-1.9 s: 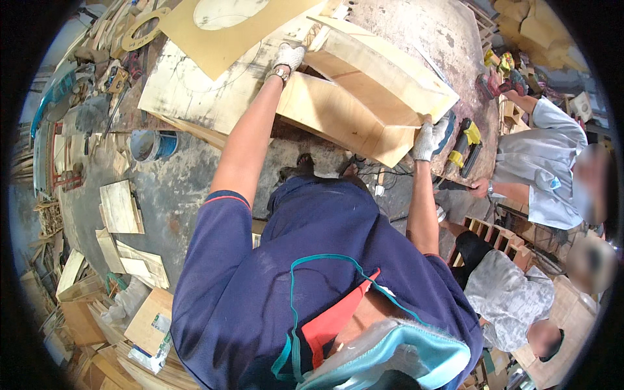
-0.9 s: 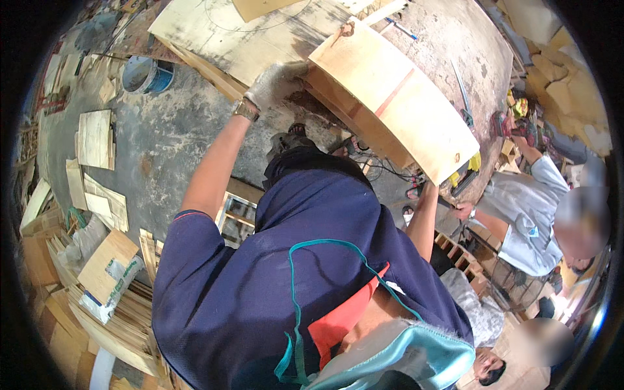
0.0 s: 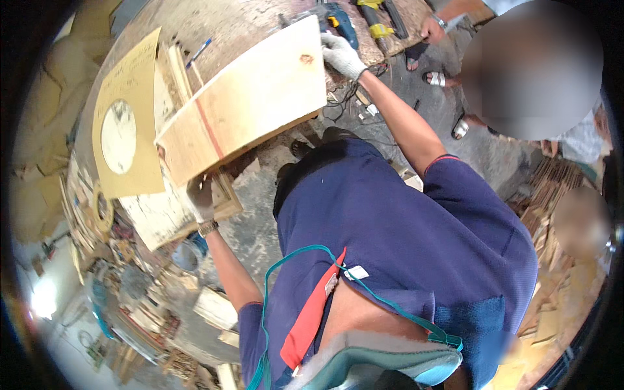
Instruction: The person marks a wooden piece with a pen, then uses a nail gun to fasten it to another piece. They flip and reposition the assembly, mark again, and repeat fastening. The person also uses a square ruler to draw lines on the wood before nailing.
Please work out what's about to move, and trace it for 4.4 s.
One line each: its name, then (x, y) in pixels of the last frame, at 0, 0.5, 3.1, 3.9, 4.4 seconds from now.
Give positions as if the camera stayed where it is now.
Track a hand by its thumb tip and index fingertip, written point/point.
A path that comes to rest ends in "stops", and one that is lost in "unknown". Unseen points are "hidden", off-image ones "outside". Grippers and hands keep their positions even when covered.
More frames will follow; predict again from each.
left hand: (207, 175)/(204, 169) (201, 178)/(198, 180) (272, 166)/(266, 162) (289, 206)/(286, 211) (282, 195)/(278, 194)
right hand: (313, 47)/(315, 46) (301, 52)/(299, 47) unknown

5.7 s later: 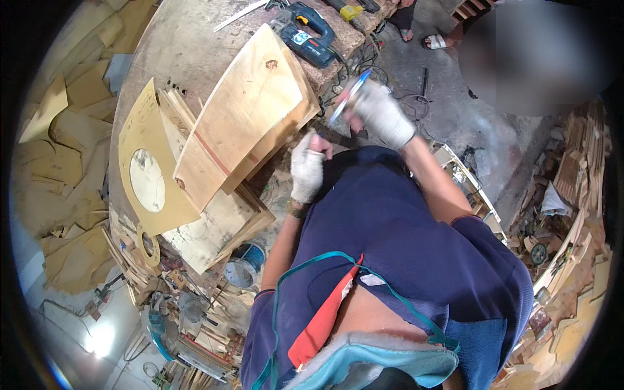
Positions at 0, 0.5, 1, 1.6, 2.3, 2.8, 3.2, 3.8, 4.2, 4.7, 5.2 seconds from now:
plywood assembly with red stripe and knots: (239, 115) (236, 111) (237, 112) (239, 114) (240, 113) (241, 113) (238, 113) (238, 114) (234, 114) (236, 111) (198, 125)
blue and white pen: (351, 95) (325, 47) (309, 48) (307, 50) (310, 56) (335, 108) (308, 51) (314, 64) (348, 107) (335, 89) hidden
small blue pen cap: hidden (289, 126) (288, 126) (289, 126) (290, 126) (291, 127) (289, 126) (289, 126) (288, 131) (231, 155) hidden
left hand: (315, 138)/(327, 149) (300, 132)/(285, 127) (285, 131)/(282, 127) (287, 129)/(282, 125) (289, 129)/(283, 126) (288, 130)/(284, 126) (287, 128)/(282, 125) (286, 128)/(283, 126) (296, 132)/(284, 132) (239, 152)/(224, 144) (169, 191)/(165, 204)
right hand: (347, 98)/(342, 104) (317, 52)/(315, 44) (305, 52)/(303, 47) (301, 54)/(302, 49) (305, 60)/(305, 56) (329, 113)/(326, 109) (303, 53)/(302, 49) (308, 66)/(307, 62) (339, 113)/(342, 113) (339, 96)/(328, 89) (327, 110)/(314, 105)

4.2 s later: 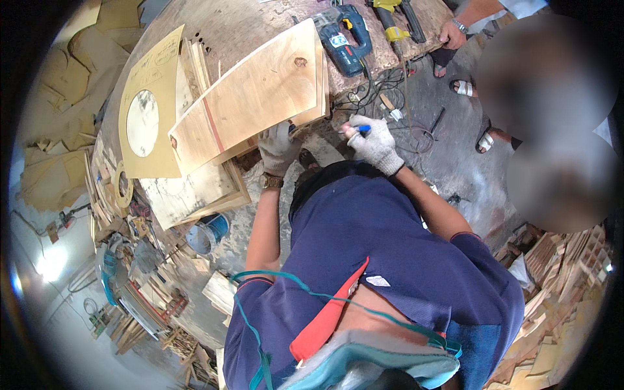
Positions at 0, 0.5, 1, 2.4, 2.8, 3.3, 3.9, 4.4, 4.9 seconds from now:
plywood assembly with red stripe and knots: (247, 96) (250, 95) (210, 96) (219, 102) (233, 95) (202, 94) (154, 170) (165, 172) (166, 177)
plain pale plywood assembly: (316, 109) (316, 109) (316, 109) (316, 109) (316, 109) (316, 109) (225, 87) (258, 87) (258, 83)
blue and white pen: (356, 129) (350, 107) hidden (314, 44) (345, 47) (329, 37) (294, 85) (325, 95) hidden
small blue pen cap: (292, 128) (230, 134) hidden (171, 133) (177, 80) (120, 122) (139, 199) (163, 191) (233, 89)
left hand: (298, 132)/(287, 128) (238, 133)/(227, 122) (160, 149)/(153, 160) (179, 127)/(169, 112) (195, 82)/(173, 89) (137, 111)/(125, 112) (145, 194)/(140, 201) (173, 183)/(164, 191) (260, 114)/(229, 90)
right hand: (346, 129)/(348, 130) (352, 112)/(344, 102) (335, 118)/(325, 110) (300, 51)/(304, 52) (324, 52)/(322, 44) (309, 41)/(315, 40) (281, 94)/(273, 80) (328, 88)/(311, 86) (334, 70)/(320, 69)

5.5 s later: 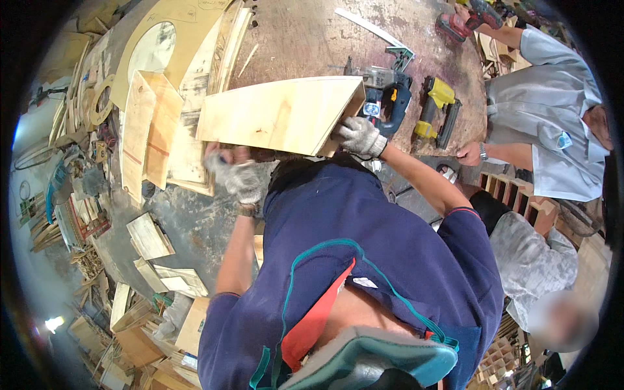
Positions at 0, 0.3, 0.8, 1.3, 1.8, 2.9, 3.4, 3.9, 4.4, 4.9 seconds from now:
plain pale plywood assembly: (283, 115) (279, 129) (278, 98) (286, 99) (292, 81) (297, 91) (299, 96) (298, 99) stops
blue and white pen: hidden hidden (371, 72) (370, 59) stops
small blue pen cap: hidden hidden hidden (244, 101) (247, 71) hidden hidden hidden hidden hidden
blue and black jigsaw: (380, 97) (380, 97) (380, 97) (380, 97) (358, 103) (334, 168) (300, 169) (291, 158) stops
left hand: (249, 134)/(230, 133) (245, 125)/(258, 120) (250, 79)/(256, 80) (262, 92)/(247, 100) (273, 69)/(251, 72) (268, 67)/(274, 64) (271, 67)/(278, 71) stops
right hand: (343, 144)/(337, 140) (332, 157)/(326, 154) (373, 76)/(378, 67) (404, 77)/(417, 73) (402, 86)/(391, 91) (428, 150)/(413, 158) (364, 192)/(366, 167) (355, 177)/(359, 158) stops

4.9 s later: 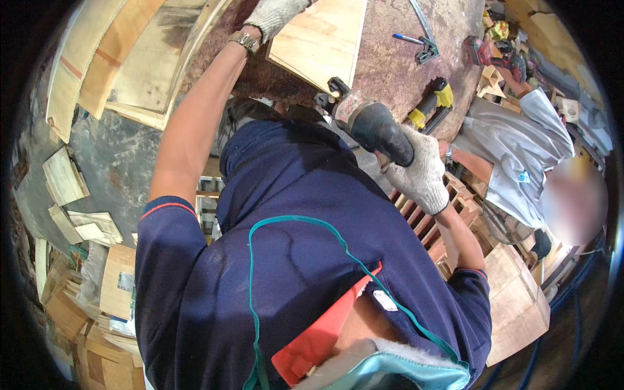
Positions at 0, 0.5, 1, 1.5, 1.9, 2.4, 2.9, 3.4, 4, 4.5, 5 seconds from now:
plain pale plywood assembly: (320, 44) (321, 41) (324, 38) (322, 37) (322, 37) (325, 37) (326, 37) (327, 35) (331, 31) (332, 28) (336, 28)
blue and black jigsaw: (369, 122) (366, 118) (364, 116) (361, 114) (357, 111) (353, 110) (349, 106) (347, 103) (342, 96) (337, 91) (334, 89)
left hand: outside outside/(314, 0) outside outside outside outside outside outside outside/(315, 2) outside/(317, 3) outside/(302, 5)
right hand: (379, 154)/(387, 136) (382, 148)/(385, 130) (378, 146)/(384, 128) (373, 143)/(380, 126) (368, 142)/(377, 128) (365, 141)/(374, 125) (359, 140)/(368, 120) (360, 134)/(365, 115) (355, 128)/(363, 108) (349, 125)/(358, 104) (345, 124)/(356, 103)

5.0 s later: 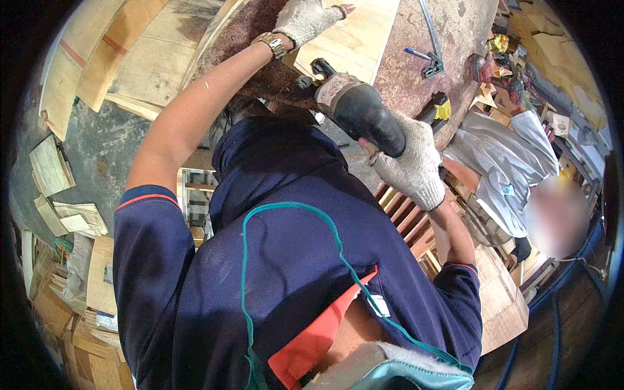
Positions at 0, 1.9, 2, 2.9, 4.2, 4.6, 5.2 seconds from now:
plain pale plywood assembly: (356, 39) (366, 27) (366, 27) (366, 16) (334, 6) (331, 17) outside
blue and black jigsaw: (356, 106) (343, 98) (343, 98) (341, 85) (382, 88) stops
left hand: (350, 8)/(324, 10) (356, 9)/(333, 17) (356, 9)/(333, 17) (359, 14)/(321, 21) (313, 60)/(314, 54) (276, 76)/(276, 64) (230, 46)/(227, 55)
right hand: (364, 142)/(375, 122) (349, 134)/(361, 110) (349, 133)/(361, 109) (353, 129)/(360, 98) (401, 90)/(408, 86) (322, 81)/(327, 72) (434, 59)/(438, 59)

